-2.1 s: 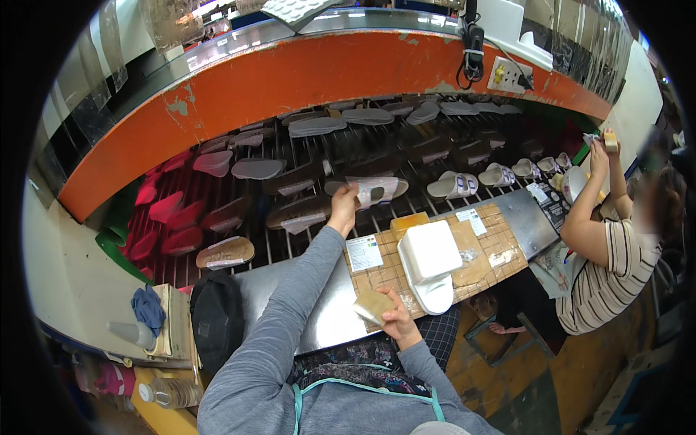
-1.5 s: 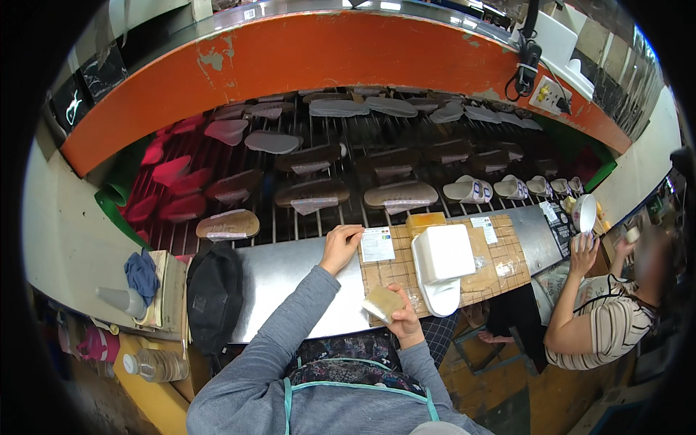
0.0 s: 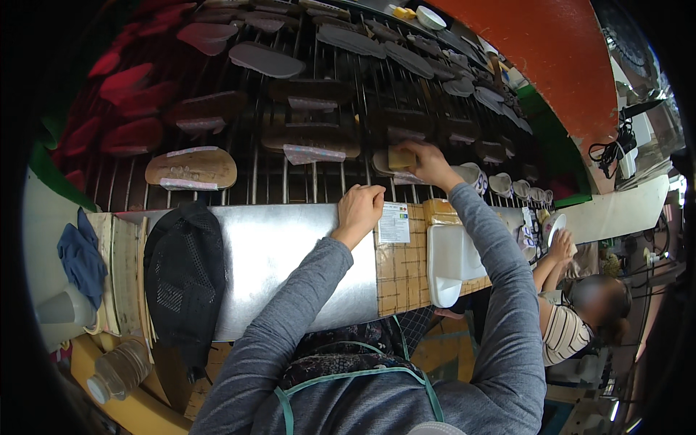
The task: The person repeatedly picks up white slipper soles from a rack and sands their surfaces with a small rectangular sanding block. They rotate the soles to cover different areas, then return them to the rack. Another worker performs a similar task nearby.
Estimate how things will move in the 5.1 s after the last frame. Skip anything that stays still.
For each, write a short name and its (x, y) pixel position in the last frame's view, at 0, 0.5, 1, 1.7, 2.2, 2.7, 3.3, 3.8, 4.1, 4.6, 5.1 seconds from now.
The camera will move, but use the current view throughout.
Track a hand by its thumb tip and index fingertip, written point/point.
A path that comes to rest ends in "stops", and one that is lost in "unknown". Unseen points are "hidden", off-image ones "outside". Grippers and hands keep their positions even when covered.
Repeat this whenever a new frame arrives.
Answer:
tan rectangular sanding block: (401, 158) (413, 146) (433, 212) (412, 154) (395, 268) (378, 278) (389, 288) stops
left hand: (380, 194)/(381, 189) (381, 193)/(382, 189) (372, 184)/(373, 177) (371, 175)/(374, 168) (362, 175)/(369, 166) (360, 177)/(365, 170) (364, 178)/(367, 171) (371, 177)/(364, 186) (369, 174)/(367, 181) (369, 179)/(368, 183) (370, 178)/(364, 188)
right hand: (408, 166)/(398, 148) (419, 158)/(412, 135) (432, 218)/(449, 196) (415, 157)/(420, 147) (415, 274)/(398, 240) (394, 288)/(377, 256) (409, 297)/(387, 260) stops

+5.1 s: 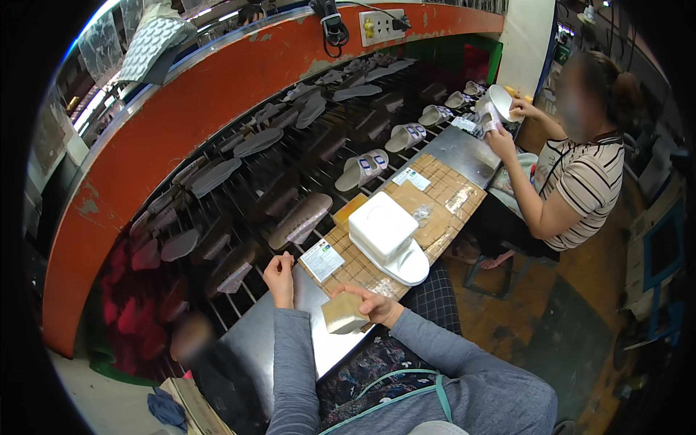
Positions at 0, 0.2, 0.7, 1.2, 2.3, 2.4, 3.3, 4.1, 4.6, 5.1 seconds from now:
tan rectangular sanding block: (344, 312) (345, 313) (347, 313) (348, 313) (363, 318) (363, 314) (452, 267) (390, 297) (345, 327) (340, 306)
sandal with tan sole and pink buckled straps: (362, 170) (362, 170) (362, 170) (362, 170) (365, 172) (366, 169) (319, 312) (335, 302) (329, 319) (334, 329)
left hand: (285, 252)/(291, 261) (288, 252)/(291, 254) (291, 250)/(293, 261) (293, 249)/(294, 259) (346, 159)/(352, 168) (351, 156)/(357, 165) (309, 325)/(310, 341) (301, 312)/(329, 291) (304, 335)/(328, 311) (307, 333)/(331, 309)
right hand: (361, 310)/(329, 294) (361, 311)/(329, 296) (363, 310)/(332, 295) (364, 310)/(333, 294) (384, 313)/(347, 300) (383, 312)/(346, 298) (449, 276)/(460, 258) (397, 314)/(406, 282) (358, 341)/(348, 321) (351, 321)/(342, 302)

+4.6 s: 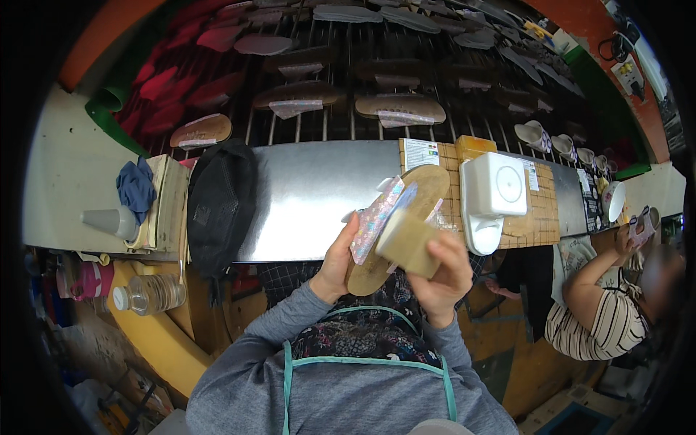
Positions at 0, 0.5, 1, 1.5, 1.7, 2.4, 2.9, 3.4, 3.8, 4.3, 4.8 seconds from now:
tan rectangular sanding block: (410, 243) (422, 220) (402, 253) (421, 229) (401, 241) (418, 244) (410, 243) (439, 251) (468, 231) (447, 247) (499, 260)
sandal with tan sole and pink buckled straps: (391, 220) (389, 233) (420, 200) (416, 173) (403, 155) (407, 167) (414, 170) (452, 173) (460, 180) (459, 178) (504, 179)
left hand: (350, 213)/(391, 211) (358, 215)/(397, 211) (372, 184)/(410, 187) (358, 170)/(401, 159) (334, 172)/(376, 149) (336, 164)/(380, 151) (346, 164)/(386, 155) (385, 162)/(429, 157) (395, 163)/(437, 159) (402, 152)/(434, 154) (322, 137)/(374, 111)
right hand: (403, 264)/(426, 242) (413, 241)/(433, 219) (402, 274)/(411, 254) (415, 250)/(434, 224) (392, 259)/(421, 235) (400, 252)/(434, 237) (399, 264)/(419, 241) (422, 262)/(454, 242) (445, 239)/(483, 222) (437, 266)/(456, 247) (492, 270)/(510, 255)

